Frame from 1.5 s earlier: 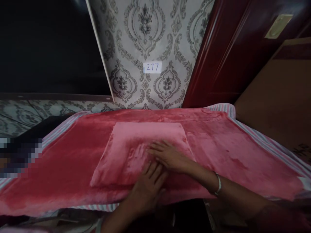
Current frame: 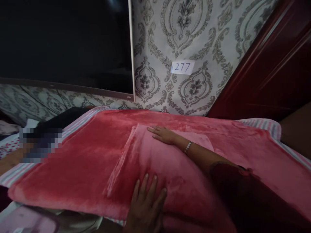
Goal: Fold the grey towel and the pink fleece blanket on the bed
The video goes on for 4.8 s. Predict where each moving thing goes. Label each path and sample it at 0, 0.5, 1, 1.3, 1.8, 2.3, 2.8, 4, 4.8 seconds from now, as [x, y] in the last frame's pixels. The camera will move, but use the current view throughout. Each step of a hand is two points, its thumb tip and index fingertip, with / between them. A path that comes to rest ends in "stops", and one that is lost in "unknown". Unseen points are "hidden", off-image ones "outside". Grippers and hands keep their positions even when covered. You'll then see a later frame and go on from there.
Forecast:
left hand: [162, 206]/[167, 190] [157, 209]/[161, 192] [144, 197]/[144, 182] [144, 197]/[144, 181] [160, 205]/[169, 191] [222, 226]/[226, 206] [223, 229]/[231, 210] [186, 221]/[186, 196] [157, 193]/[165, 179]
right hand: [152, 137]/[147, 129] [149, 138]/[145, 129] [133, 143]/[128, 135] [138, 129]/[135, 124] [178, 170]/[169, 153] [187, 143]/[181, 134] [188, 131]/[185, 125] [159, 157]/[151, 142] [141, 161]/[136, 146]

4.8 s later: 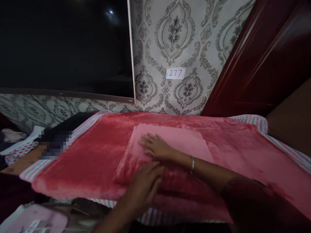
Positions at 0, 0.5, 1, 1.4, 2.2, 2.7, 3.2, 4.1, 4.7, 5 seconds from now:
left hand: [158, 176]/[165, 165] [147, 132]/[145, 128] [144, 132]/[140, 126] [145, 155]/[145, 143] [170, 188]/[174, 170] [191, 205]/[194, 185] [202, 206]/[204, 185] [203, 203]/[211, 185] [169, 142]/[173, 135] [164, 130]/[165, 126]
right hand: [144, 154]/[139, 143] [140, 182]/[132, 164] [165, 167]/[161, 153] [192, 168]/[188, 155] [187, 189]/[181, 171] [180, 173]/[170, 159] [186, 159]/[178, 147] [181, 143]/[177, 134] [166, 189]/[155, 173] [167, 188]/[155, 173]

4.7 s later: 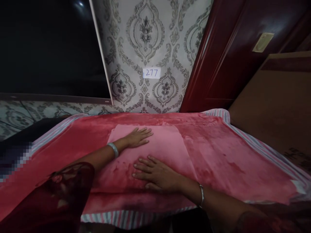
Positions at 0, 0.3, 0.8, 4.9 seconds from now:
folded pink fleece blanket: [146, 157] [146, 157] [146, 157] [162, 158]
left hand: [149, 142]/[153, 135] [144, 131]/[145, 127] [140, 168]/[148, 158] [143, 166]/[135, 152]
right hand: [144, 190]/[133, 177] [144, 189]/[133, 176] [114, 205]/[102, 187] [217, 158]/[214, 158]

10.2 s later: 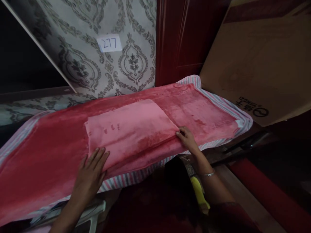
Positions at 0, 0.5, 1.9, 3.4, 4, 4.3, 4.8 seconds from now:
left hand: [103, 166]/[110, 153] [99, 162]/[107, 150] [136, 113]/[137, 108] [139, 107]/[140, 102] [125, 121]/[129, 114] [115, 114]/[117, 112] [106, 118]/[111, 114]
right hand: [176, 131]/[175, 132] [177, 126]/[176, 126] [137, 141]/[134, 128] [149, 132]/[150, 121] [123, 143]/[124, 128] [125, 141]/[124, 128] [109, 148]/[106, 139]

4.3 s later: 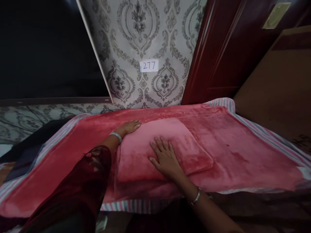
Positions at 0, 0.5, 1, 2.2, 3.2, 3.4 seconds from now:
left hand: [141, 125]/[142, 123] [136, 130]/[139, 125] [136, 132]/[137, 127] [156, 142]/[158, 132] [183, 137]/[186, 130] [178, 126]/[180, 122]
right hand: [149, 158]/[150, 143] [135, 162]/[132, 151] [126, 180]/[119, 165] [159, 166]/[157, 151] [178, 156]/[181, 143] [178, 156]/[181, 143]

